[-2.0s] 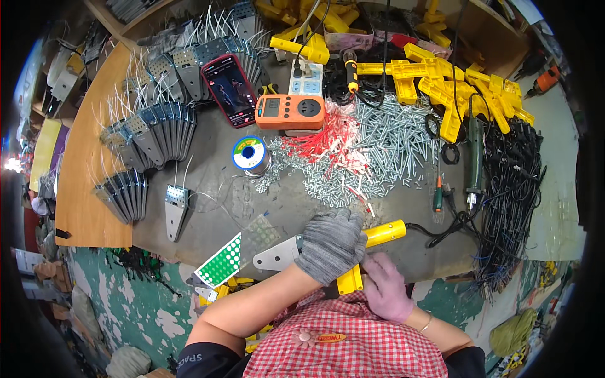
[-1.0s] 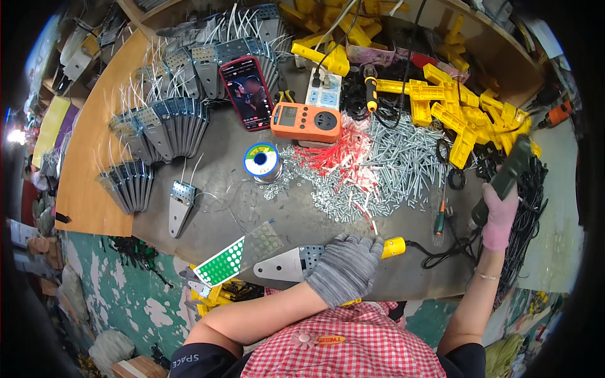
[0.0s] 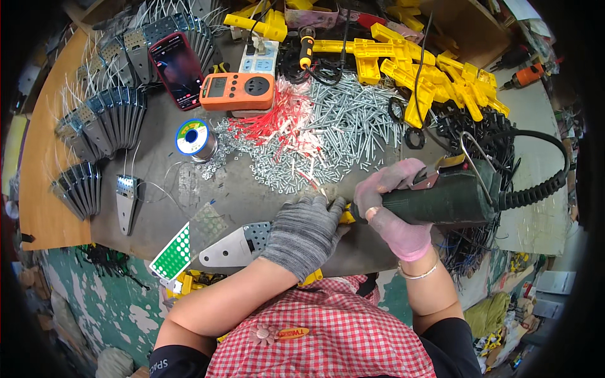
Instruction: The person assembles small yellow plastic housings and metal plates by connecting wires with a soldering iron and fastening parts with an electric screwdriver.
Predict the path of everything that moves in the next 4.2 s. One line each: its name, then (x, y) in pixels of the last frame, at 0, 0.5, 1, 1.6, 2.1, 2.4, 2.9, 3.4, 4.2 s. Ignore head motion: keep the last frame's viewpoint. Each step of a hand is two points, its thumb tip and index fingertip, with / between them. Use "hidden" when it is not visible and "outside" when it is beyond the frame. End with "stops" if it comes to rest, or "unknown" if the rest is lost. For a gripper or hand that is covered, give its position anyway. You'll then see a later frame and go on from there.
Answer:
yellow tool with metal plate and black cord: (345, 216) (345, 217) (347, 216) (346, 216) (298, 241) (307, 236) (294, 239) (299, 256) (301, 245)
dark green electric screwdriver: (440, 198) (432, 199) (443, 234) (433, 272) (368, 345) (362, 373) (366, 357) (331, 226) (399, 197)
left hand: (343, 224)/(334, 208) (346, 226)/(336, 202) (346, 228)/(335, 205) (338, 233)/(339, 206) (285, 245)/(269, 220) (295, 233)/(279, 214) (282, 242)/(274, 213) (293, 242)/(289, 216) (261, 189)/(258, 182)
right hand: (362, 210)/(384, 181) (355, 204)/(375, 180) (363, 231)/(383, 206) (361, 246)/(373, 230) (309, 310)/(315, 306) (296, 335)/(305, 332) (295, 328)/(308, 312) (279, 233)/(272, 223) (422, 181)/(414, 166)

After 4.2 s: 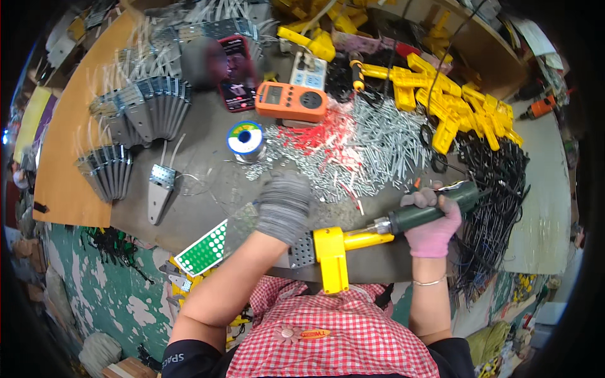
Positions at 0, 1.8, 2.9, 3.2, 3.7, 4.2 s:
dark green electric screwdriver: (427, 210) (423, 215) (416, 228) stops
left hand: (299, 196)/(297, 189) (305, 230)/(302, 223) (295, 255)/(298, 251) (295, 263)/(298, 256) stops
right hand: (446, 198)/(439, 186) (440, 202)/(433, 191) (436, 217)/(428, 205) stops

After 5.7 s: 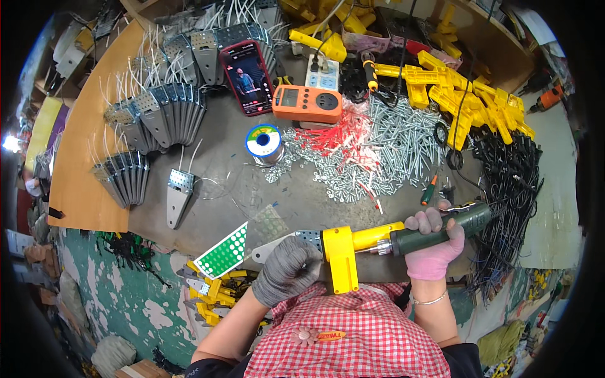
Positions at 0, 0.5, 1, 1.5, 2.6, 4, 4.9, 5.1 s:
yellow tool with metal plate and black cord: (339, 251) (341, 250) (342, 251) (339, 252) (341, 251) (338, 251) (319, 244) (313, 239)
dark green electric screwdriver: (437, 230) (437, 229) (435, 228) (435, 227) (435, 228) (434, 229) (469, 157) (469, 157)
left hand: (315, 265)/(319, 256) (312, 264)/(318, 254) (314, 260)/(319, 252) (310, 264)/(315, 254) (316, 263)/(320, 250) (315, 262)/(320, 251) (333, 285)/(348, 277) (331, 281)/(345, 276)
right hand: (455, 223)/(446, 205) (455, 220)/(446, 205) (456, 219)/(446, 206) (455, 218)/(445, 205) (454, 219)/(446, 205) (455, 221)/(445, 209) (485, 163)/(475, 161) (460, 210)/(463, 185)

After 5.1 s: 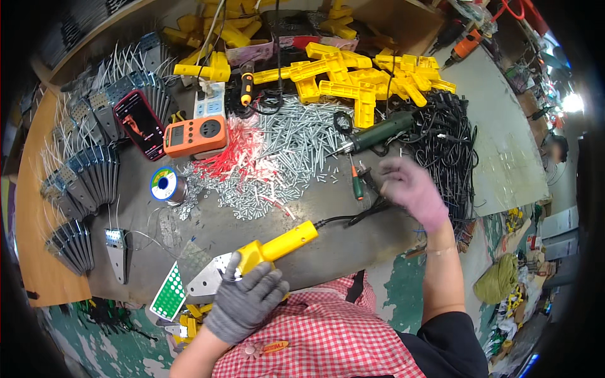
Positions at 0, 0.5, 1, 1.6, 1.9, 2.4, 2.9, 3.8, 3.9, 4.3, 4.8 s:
yellow tool with metal plate and black cord: (253, 257) (241, 259) (192, 277) (163, 286) (157, 290) (157, 290) (157, 290) (157, 290) (157, 290) (157, 290) (160, 280)
sheet of green dot stickers: (173, 287) (173, 287) (173, 287) (172, 302) (182, 294) (178, 297) (175, 299) (179, 298) (180, 299) (176, 288) (176, 288)
left hand: (271, 296)/(282, 288) (249, 304)/(262, 294) (184, 296)/(165, 272) (155, 312)/(137, 307) (165, 314)/(168, 307) (179, 320)/(178, 310) (182, 320)/(177, 312) (183, 317)/(176, 312) (184, 317)/(178, 314) (158, 321)/(134, 315) (192, 261)/(157, 232)
right hand: (383, 191)/(383, 165) (400, 204)/(394, 189) (283, 236)/(295, 227) (206, 115)/(217, 108) (216, 99)/(233, 99) (213, 115)/(223, 103) (183, 319)/(183, 315) (182, 319)/(178, 312) (180, 309)/(176, 303) (171, 261)/(162, 257) (212, 122)/(214, 97)

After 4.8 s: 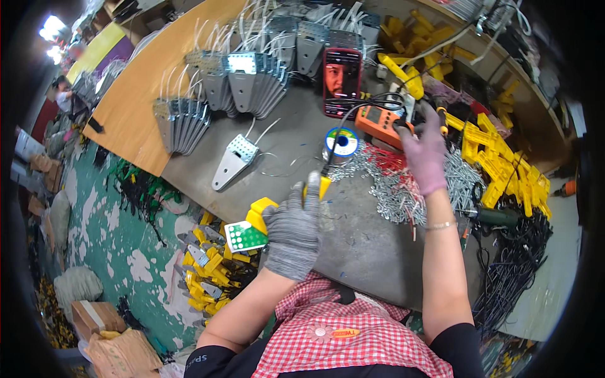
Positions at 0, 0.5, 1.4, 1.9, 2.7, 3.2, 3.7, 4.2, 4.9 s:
yellow tool with metal plate and black cord: (274, 213) (232, 286) hidden hidden hidden hidden hidden hidden hidden
metal heating plate with white wires: (234, 160) (234, 160) (237, 148) (361, 262) (368, 253) (359, 253) stops
black plastic ring: hidden hidden (451, 225) (419, 255) hidden hidden hidden hidden hidden
yellow plastic housing half: hidden hidden hidden hidden hidden hidden (523, 189) (524, 166) (531, 167)
left hand: (312, 217)/(308, 173) (242, 304)/(242, 290) (253, 147)/(231, 125) (381, 276)/(397, 250) (410, 274)/(416, 239) (390, 274)/(398, 251) (387, 273)/(401, 252) stops
right hand: (407, 125)/(418, 107) (388, 214)/(385, 201) (446, 240)/(450, 233) (414, 269)/(422, 264) (408, 265)/(416, 242) (487, 183)/(493, 170) (516, 194)/(516, 193) (519, 174)/(518, 169) (516, 190)/(522, 173)

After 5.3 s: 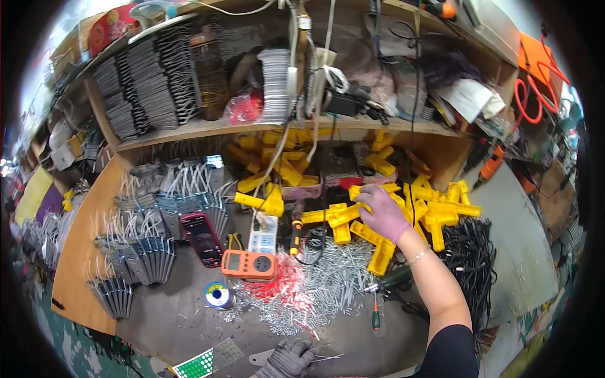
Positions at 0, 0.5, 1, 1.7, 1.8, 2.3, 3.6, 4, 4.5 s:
yellow plastic housing half: hidden hidden (356, 320) (356, 350) (356, 350) (356, 350) (270, 323) (271, 325) (279, 323)
left hand: (313, 364)/(315, 351) (319, 359)/(323, 347) (319, 362)/(319, 342) outside/(287, 337) (309, 362)/(289, 337) (310, 363)/(293, 333) (269, 339)/(263, 320) (272, 340)/(264, 326) (280, 340)/(271, 323)
right hand: (363, 208)/(360, 199) (288, 170)/(290, 169) (357, 332)/(359, 306) outside outside outside (351, 302)/(350, 301) (332, 310)/(330, 306) (318, 295)/(319, 290)

